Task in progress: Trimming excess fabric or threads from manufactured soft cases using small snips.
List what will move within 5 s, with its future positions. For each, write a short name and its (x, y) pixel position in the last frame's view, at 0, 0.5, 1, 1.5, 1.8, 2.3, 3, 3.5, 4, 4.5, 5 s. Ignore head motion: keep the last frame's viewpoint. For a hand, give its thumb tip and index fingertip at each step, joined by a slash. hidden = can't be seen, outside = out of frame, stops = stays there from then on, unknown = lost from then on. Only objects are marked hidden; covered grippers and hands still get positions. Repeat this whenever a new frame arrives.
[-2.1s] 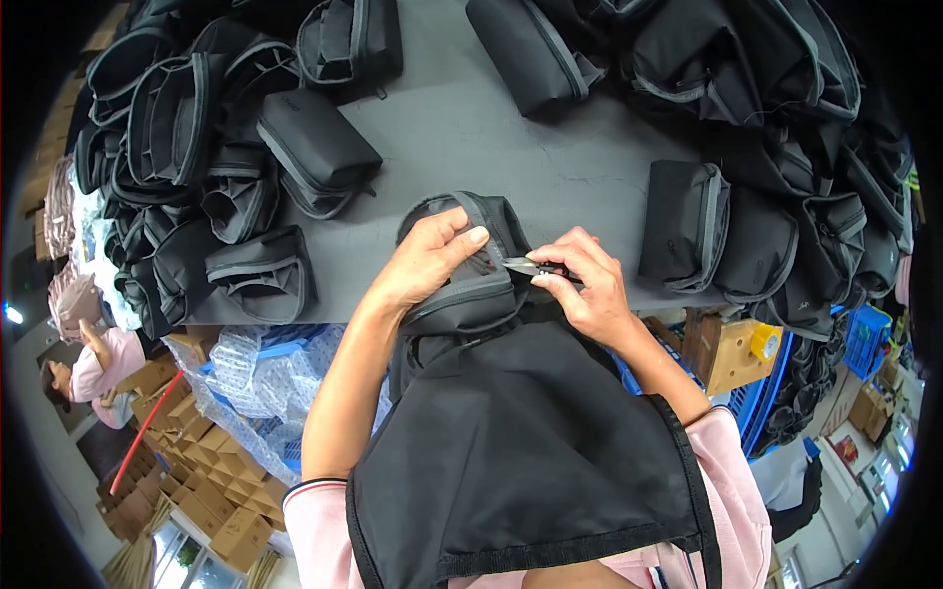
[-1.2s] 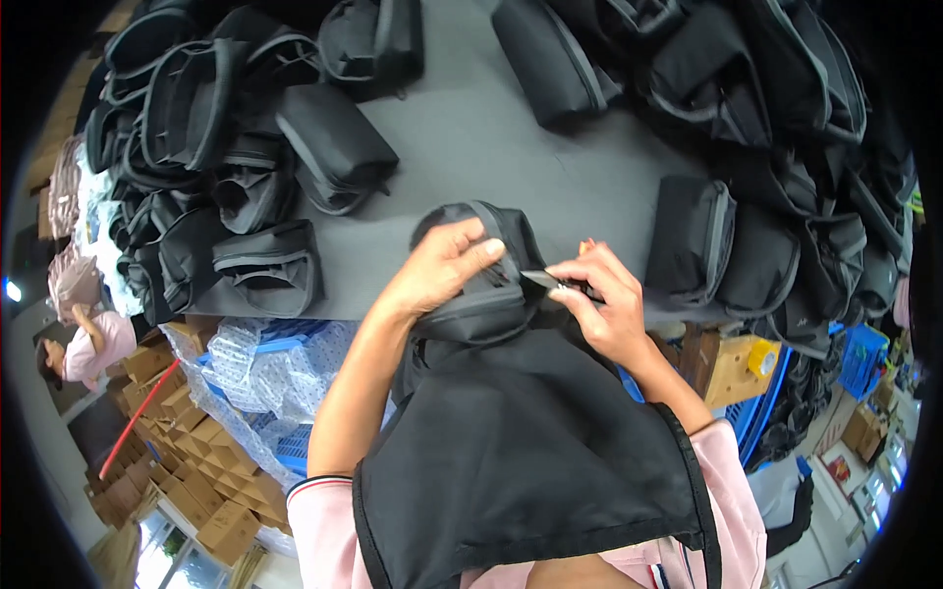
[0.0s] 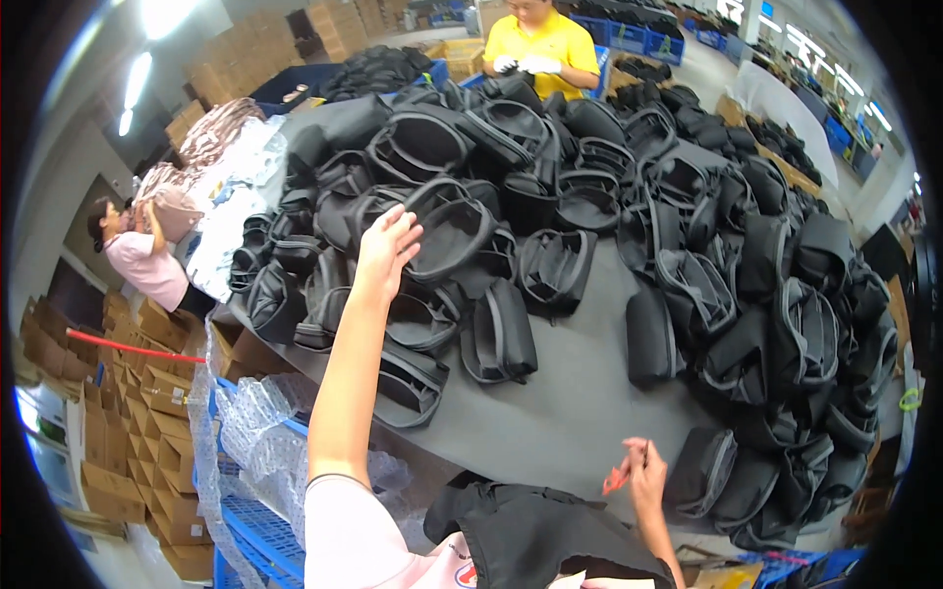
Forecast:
small thread snips with orange loop: (631, 464) (672, 376) (665, 403) (656, 432) (649, 451) (626, 456) (629, 468) stops
black zip pouch with gray trim: (653, 337) (650, 341) (567, 429) (555, 426) (586, 401) (563, 426) stops
left hand: (408, 214)/(400, 206) (585, 445)/(595, 423) (571, 434)/(575, 425) (560, 421)/(565, 420) (576, 458)/(590, 432) (593, 469)/(566, 460) (594, 449)/(567, 459) (597, 453)/(574, 454) stops
right hand: (635, 444)/(627, 446) (654, 365)/(667, 360) (593, 475)/(593, 468) (594, 434)/(585, 436) (633, 442)/(630, 447) (605, 456)/(608, 455) (621, 470)/(627, 457) stops

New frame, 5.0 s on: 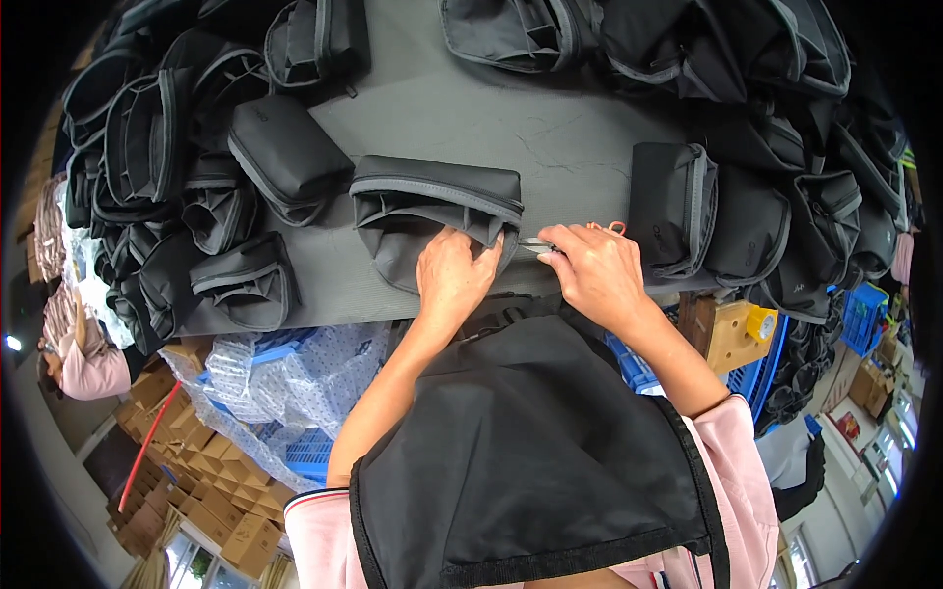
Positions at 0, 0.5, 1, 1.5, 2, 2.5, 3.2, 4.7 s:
black zip pouch with gray trim: (436, 219) (438, 220) (436, 219) (436, 222) (434, 219) (444, 216) (456, 256) (451, 265)
left hand: (500, 239)/(476, 248) (499, 241)/(477, 244) (501, 236)/(477, 242) (500, 233)/(470, 260) (496, 214)/(465, 247) (494, 254)/(473, 244) (507, 308)/(495, 294) (493, 283)/(498, 299)
right hand: (550, 252)/(550, 237) (549, 250)/(551, 234) (548, 249)/(547, 235) (546, 253)/(544, 235) (534, 270)/(533, 247) (519, 244)/(508, 221) (518, 258)/(520, 253) (537, 279)/(530, 254)

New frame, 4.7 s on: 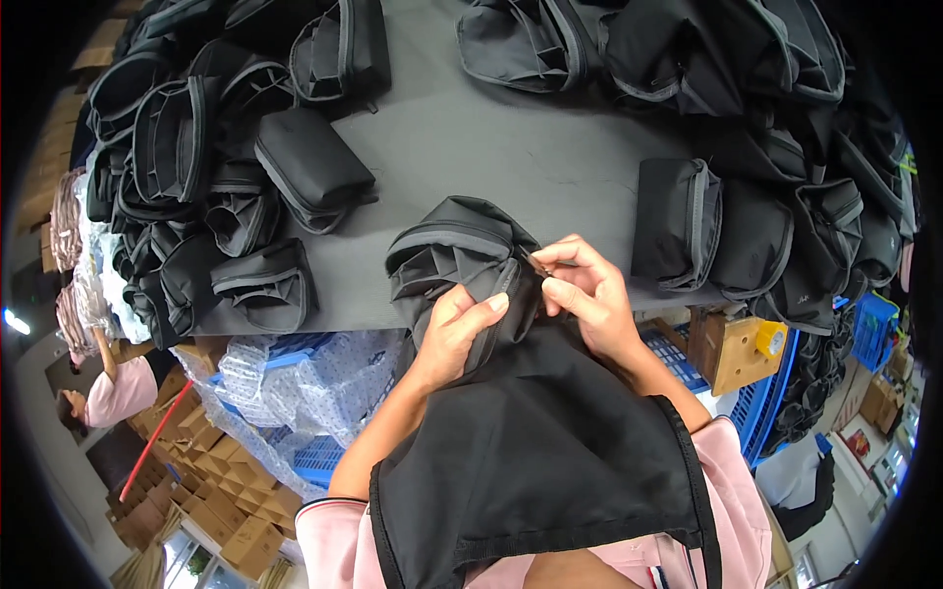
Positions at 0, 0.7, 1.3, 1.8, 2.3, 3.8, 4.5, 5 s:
small thread snips with orange loop: (542, 271) (542, 286) (538, 278) (539, 280) (488, 170) (524, 246) (488, 216) (491, 229)
black zip pouch with gray trim: (463, 274) (461, 278) (461, 279) (434, 237) (434, 246) (421, 252) (407, 255) (419, 279)
left hand: (502, 292)/(506, 307) (485, 299)/(493, 320) (486, 299)/(486, 330) (411, 197)/(437, 194) (500, 222)/(480, 238) (477, 213)/(461, 230) (473, 267)/(442, 256) (456, 266)/(452, 249)
right hand: (544, 289)/(537, 265) (539, 293)/(533, 269) (537, 289)/(531, 263) (509, 285)/(526, 250) (472, 188)/(473, 192) (508, 254)/(513, 239) (474, 233)/(480, 233) (478, 245)/(487, 241)

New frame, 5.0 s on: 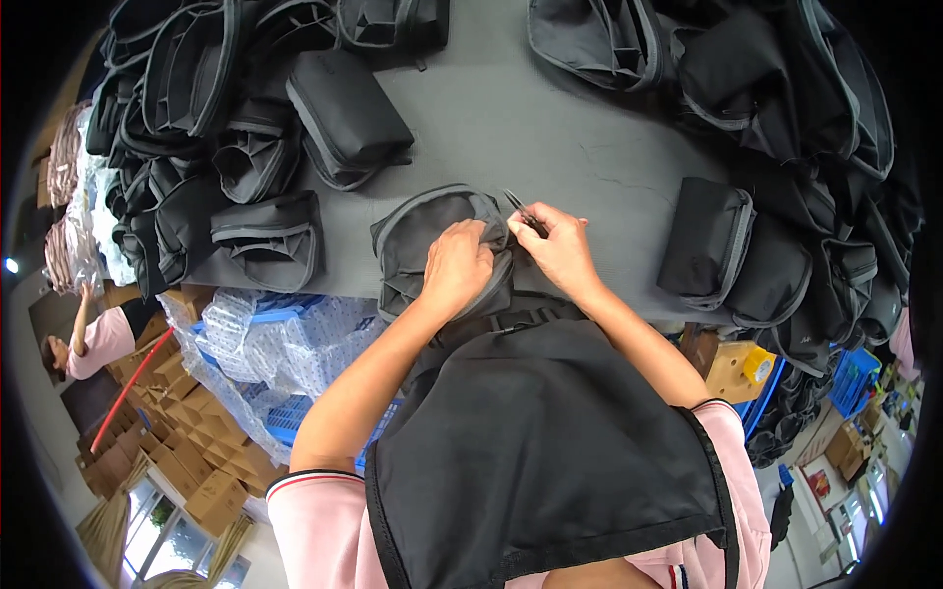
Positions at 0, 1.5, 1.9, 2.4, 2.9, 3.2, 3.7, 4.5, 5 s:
small thread snips with orange loop: (526, 215) (519, 200) (570, 206) (549, 232) (554, 229) (552, 228) (566, 234) (562, 279) (568, 291)
black zip pouch with gray trim: (442, 253) (452, 249) (456, 248) (470, 261) (474, 263) (474, 263) (480, 260) (483, 262) (510, 249)
left hand: (483, 246)/(480, 228) (514, 245)/(501, 227) (522, 235)/(498, 226) (529, 259)/(523, 239) (532, 264)/(521, 249) (532, 265)/(516, 252) (528, 243)/(527, 239) (529, 242)/(532, 229) (537, 249)/(515, 247)
right hand: (512, 229)/(519, 226) (505, 207)/(517, 198) (546, 212)/(557, 196) (547, 244)/(548, 219) (562, 240)/(558, 215) (559, 238)/(555, 215) (564, 249)/(563, 227) (560, 286)/(561, 268) (572, 298)/(573, 282)

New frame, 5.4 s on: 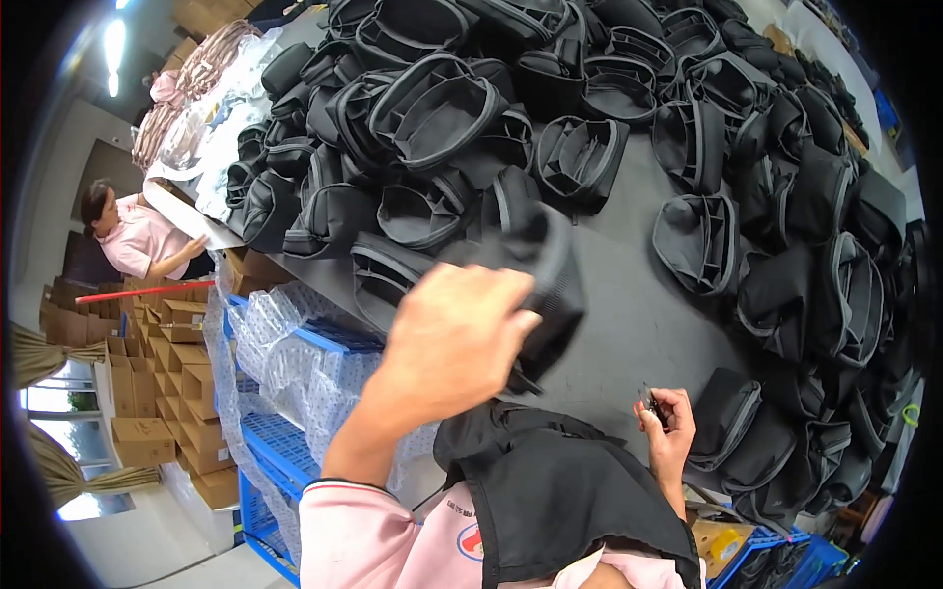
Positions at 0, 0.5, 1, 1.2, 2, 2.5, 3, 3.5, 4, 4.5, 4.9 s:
small thread snips with orange loop: (653, 406) (663, 345) (718, 279) (686, 309) (634, 381) (638, 413) (640, 400) (640, 401) (647, 405) (630, 410) (630, 412)
black zip pouch with gray trim: (516, 292) (383, 227) stops
black zip pouch with gray trim: (697, 244) (697, 244) (688, 241) (638, 290) (575, 344) (577, 347) (581, 351) (581, 351) (582, 349) (588, 346) (589, 344)
left hand: (528, 316)/(516, 294) (432, 254)/(408, 215) (607, 334)/(622, 302) (621, 362)/(635, 331) (602, 373)/(587, 371) (610, 375)/(596, 378) (614, 383)/(590, 387) (614, 382)/(591, 387) (615, 375)/(592, 383) (629, 370)/(610, 371) (629, 368)/(612, 367)
right hand: (640, 411)/(651, 395) (661, 314)/(656, 320) (719, 264)/(732, 252) (683, 318)/(691, 302) (619, 380)/(617, 388) (635, 416)/(647, 407) (639, 409)/(650, 402) (639, 408)/(648, 398) (641, 405)/(648, 400) (626, 414)/(637, 403) (625, 413)/(638, 402)

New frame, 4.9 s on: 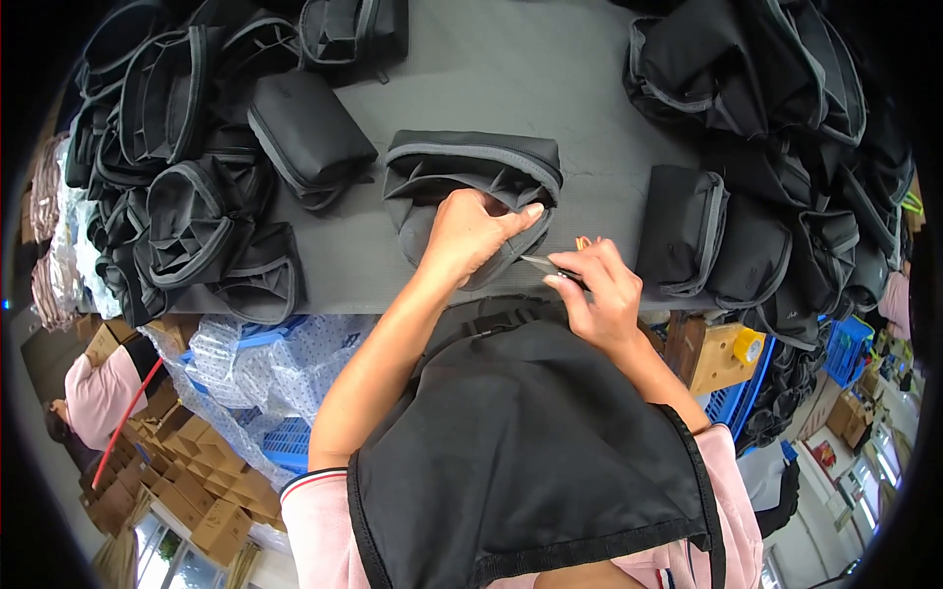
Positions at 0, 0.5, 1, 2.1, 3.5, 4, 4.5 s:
small thread snips with orange loop: (557, 271) (548, 240) (570, 257) (560, 290) (599, 269) (539, 185) (580, 235)
black zip pouch with gray trim: (471, 203) (475, 196) (475, 262) (487, 256) (444, 243) (449, 227) (446, 223)
left hand: (534, 211)/(515, 217) (500, 261)/(496, 222) (517, 319)/(522, 312) (512, 270)/(516, 288) (436, 206)/(467, 199) (521, 225)/(491, 227) (514, 204)/(486, 212)
right hand: (551, 274)/(560, 254) (533, 240)/(529, 219) (545, 287)/(537, 270) (553, 301)/(549, 277) (573, 280)/(587, 246) (517, 198)/(526, 194) (553, 238)/(561, 210)

